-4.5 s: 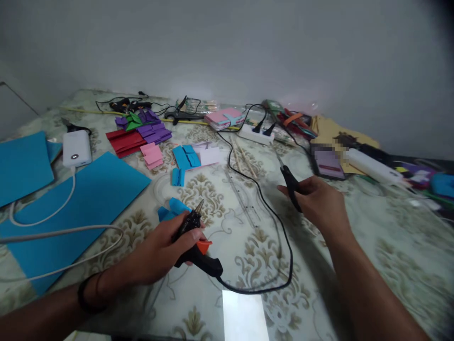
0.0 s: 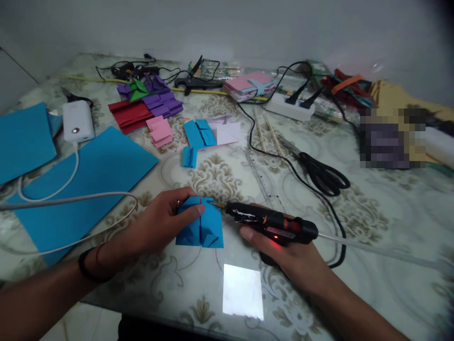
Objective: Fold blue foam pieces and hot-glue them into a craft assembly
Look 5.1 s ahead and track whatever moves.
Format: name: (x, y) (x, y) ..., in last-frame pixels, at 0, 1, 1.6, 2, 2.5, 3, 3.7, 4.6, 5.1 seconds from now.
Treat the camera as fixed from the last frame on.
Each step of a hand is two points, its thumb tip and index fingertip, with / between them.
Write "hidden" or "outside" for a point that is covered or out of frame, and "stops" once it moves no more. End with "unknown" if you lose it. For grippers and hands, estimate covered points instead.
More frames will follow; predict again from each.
black hot glue gun with orange trigger: (271, 223) (274, 215) (273, 213) (271, 211) (274, 236) (246, 272) (242, 292) (244, 309) (251, 297)
folded blue foam piece with two flaps: hidden (201, 225) (200, 223) (202, 222) (205, 217) stops
right hand: (238, 227)/(238, 227) (240, 220)/(244, 228) (242, 217)/(249, 231) (243, 214)/(243, 224) (262, 223)/(251, 218) (248, 242)/(228, 241) (228, 259)/(221, 265) (229, 275)/(219, 280) (240, 267)/(225, 268)

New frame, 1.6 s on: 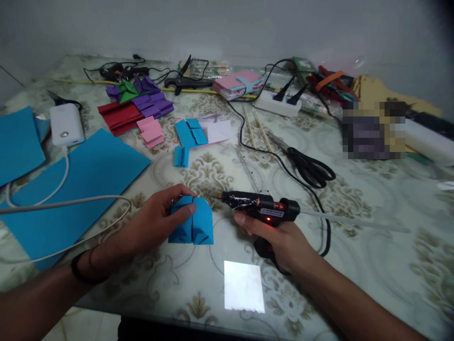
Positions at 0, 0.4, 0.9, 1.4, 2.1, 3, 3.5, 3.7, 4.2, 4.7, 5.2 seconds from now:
black hot glue gun with orange trigger: (262, 207) (261, 205) (262, 230) (236, 265) (234, 285) (236, 301) (241, 290) (242, 289) (236, 292) (237, 286) (239, 296)
left hand: (197, 205)/(194, 203) (194, 205)/(192, 203) (191, 212)/(199, 198) (216, 264)/(220, 241) (208, 274)/(206, 284) (202, 280)/(200, 300) (211, 268)/(209, 283) (212, 270)/(213, 282) (207, 275)/(206, 291) (210, 272)/(212, 285) (213, 297)/(206, 306)
right hand: (233, 213)/(241, 226) (233, 210)/(235, 220) (250, 217)/(240, 213) (238, 237)/(220, 237) (220, 255)/(215, 261) (220, 270)/(212, 275) (231, 262)/(217, 263) (232, 260)/(218, 264) (227, 264)/(213, 267) (233, 265)/(214, 263) (223, 267)/(212, 264)

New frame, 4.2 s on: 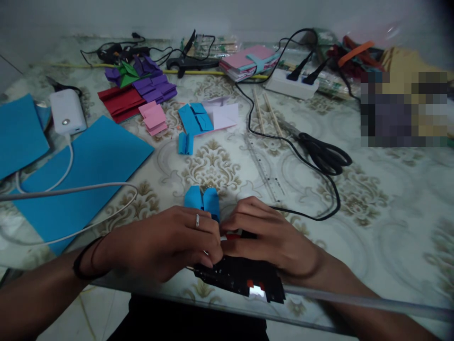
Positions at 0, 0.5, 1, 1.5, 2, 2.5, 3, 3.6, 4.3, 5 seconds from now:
black hot glue gun with orange trigger: (241, 275) (243, 269) (244, 279) (247, 287) (254, 284) (245, 280) (243, 274) (249, 267) (304, 155) (254, 188)
left hand: (212, 259)/(211, 273) (216, 256)/(217, 268) (219, 279)/(211, 286) (219, 278)/(209, 295) (221, 281)/(221, 285) (219, 273)/(210, 283) (214, 248)/(206, 258) (192, 189)/(182, 215) (186, 171)/(174, 193) (194, 183)/(195, 184)
right hand: (232, 249)/(218, 251) (239, 249)/(219, 248) (229, 251)/(217, 249) (221, 245)/(225, 253) (226, 250)/(225, 249) (229, 239)/(229, 250) (236, 238)/(225, 244) (245, 230)/(228, 233) (311, 157)/(268, 172) (248, 197)/(253, 225)

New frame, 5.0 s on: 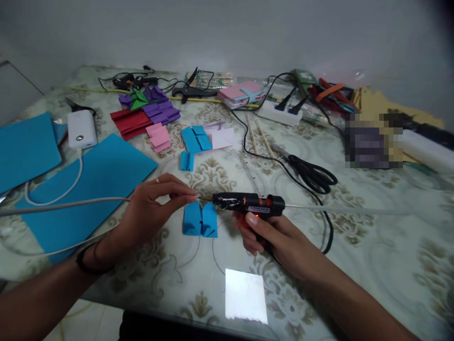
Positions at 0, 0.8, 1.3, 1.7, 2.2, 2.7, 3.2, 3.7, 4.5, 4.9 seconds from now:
black hot glue gun with orange trigger: (250, 205) (254, 205) (263, 197) (264, 197) (265, 196) (264, 194) (264, 194) (263, 194) (258, 199) (257, 199)
left hand: (195, 197)/(196, 199) (195, 195)/(195, 197) (181, 179)/(178, 188) (188, 186)/(188, 189) (190, 191)/(186, 192) (192, 194)/(178, 195) (180, 176)/(184, 190) (181, 174)/(171, 176) (184, 177)/(178, 178) (185, 181)/(175, 182)
right hand: (244, 213)/(250, 240) (248, 215)/(249, 240) (255, 205)/(244, 221) (255, 205)/(243, 220) (256, 203)/(243, 216) (255, 202)/(243, 215) (256, 201)/(246, 216) (254, 202)/(244, 212) (248, 206)/(242, 223) (246, 206)/(239, 220)

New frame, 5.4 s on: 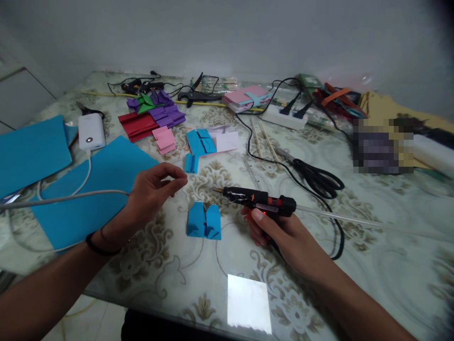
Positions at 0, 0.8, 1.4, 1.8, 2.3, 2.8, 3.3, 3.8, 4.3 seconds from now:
black hot glue gun with orange trigger: (261, 202) (252, 187) (256, 185) stops
left hand: (188, 180)/(184, 179) (190, 181)/(185, 182) (209, 223)/(227, 222) (214, 247)/(243, 222) (218, 261)/(241, 228) (218, 257)/(244, 222) (219, 273)/(243, 225) (220, 279)/(245, 230) (219, 288)/(247, 231)
right hand: (251, 209)/(243, 223) (250, 200)/(244, 207) (260, 204)/(256, 208) (248, 232)/(248, 231) (240, 230)/(241, 238) (251, 225)/(249, 225) (249, 226)/(244, 228) (249, 229)/(247, 236) (251, 229)/(247, 236)

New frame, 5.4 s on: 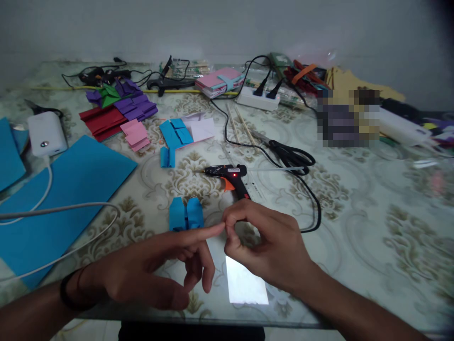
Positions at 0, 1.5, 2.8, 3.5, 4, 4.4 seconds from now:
left hand: (190, 312)/(225, 227) (183, 278)/(228, 226) (184, 278)/(228, 230) (195, 281)/(220, 222) (207, 257)/(193, 259) (207, 252)/(192, 259)
right hand: (231, 226)/(230, 235) (229, 218)/(226, 223) (239, 213)/(239, 228) (226, 221)/(225, 228) (212, 261)/(207, 263) (209, 258)/(206, 262)

